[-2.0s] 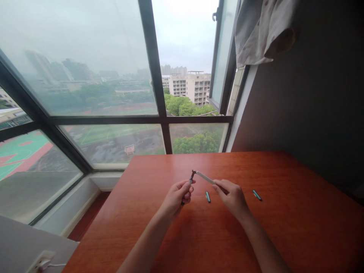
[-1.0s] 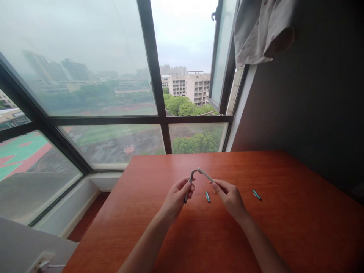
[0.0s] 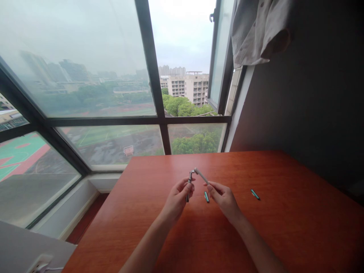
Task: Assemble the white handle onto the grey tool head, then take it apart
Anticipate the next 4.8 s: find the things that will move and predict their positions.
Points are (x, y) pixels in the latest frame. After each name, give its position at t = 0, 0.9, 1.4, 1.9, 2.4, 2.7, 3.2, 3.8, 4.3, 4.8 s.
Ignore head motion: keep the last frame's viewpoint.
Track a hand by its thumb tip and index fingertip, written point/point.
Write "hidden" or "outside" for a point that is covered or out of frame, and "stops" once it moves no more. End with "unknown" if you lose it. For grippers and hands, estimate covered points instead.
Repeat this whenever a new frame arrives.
left hand: (193, 184)/(195, 179) (191, 183)/(192, 178) (190, 183)/(192, 176) (190, 182)/(192, 176) (191, 183)/(193, 178) (192, 184)/(194, 178) (189, 184)/(191, 179) (189, 184)/(193, 179) (186, 183)/(190, 178) (185, 183)/(189, 179)

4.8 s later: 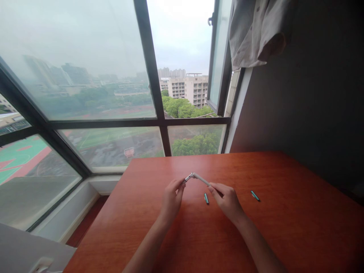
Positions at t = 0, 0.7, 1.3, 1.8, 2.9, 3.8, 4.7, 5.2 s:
white toothbrush with dark bristles: (209, 185) (211, 185) (211, 185) (211, 185) (210, 186) (211, 185) (220, 184) (242, 196)
right hand: (211, 188)/(206, 189) (211, 188)/(207, 187) (211, 188)/(207, 189) (212, 187)/(207, 188) (211, 188)/(206, 188) (211, 188)/(207, 189) (220, 186)/(220, 190) (238, 190)/(240, 192)

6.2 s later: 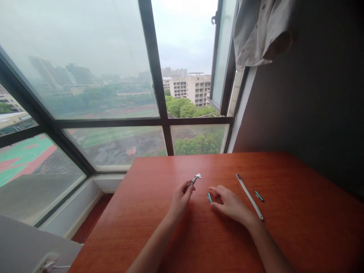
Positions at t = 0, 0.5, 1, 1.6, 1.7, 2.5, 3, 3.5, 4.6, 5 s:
grey and silver razor handle: (191, 185) (193, 186) (201, 191) stops
teal and black razor cartridge: (210, 198) (212, 198) (215, 182) (214, 182) (214, 182) (216, 183) (217, 185) (217, 184) stops
left hand: (195, 186)/(196, 183) (197, 188)/(199, 185) (205, 193)/(208, 190) (207, 195)/(209, 189) (207, 195)/(209, 188) (207, 195)/(210, 197) (207, 195)/(212, 196) (207, 195)/(211, 188) (206, 195)/(209, 199) (205, 194)/(209, 193)
right hand: (214, 203)/(209, 190) (214, 202)/(213, 201) (217, 187)/(213, 179) (217, 187)/(212, 178) (216, 187)/(212, 178) (219, 189)/(214, 178) (222, 191)/(215, 179) (221, 191)/(214, 179) (218, 191)/(211, 180) (218, 189)/(212, 179)

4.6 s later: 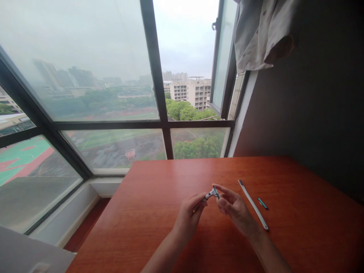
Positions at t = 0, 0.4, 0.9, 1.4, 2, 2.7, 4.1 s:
grey and silver razor handle: (204, 199) (203, 198) (206, 205) (229, 197) (242, 198) (243, 201) (243, 201)
teal and black razor cartridge: (216, 192) (216, 190) (215, 188) (221, 178) (233, 185) stops
left hand: (207, 203)/(210, 207) (206, 201)/(210, 200) (210, 202)/(209, 203) (206, 205)/(208, 206) (204, 208)/(209, 209) stops
right hand: (220, 198)/(212, 186) (219, 196)/(213, 185) (209, 201)/(203, 198) (225, 189)/(222, 189) (238, 194)/(238, 195) (207, 203)/(206, 210) (210, 202)/(208, 210)

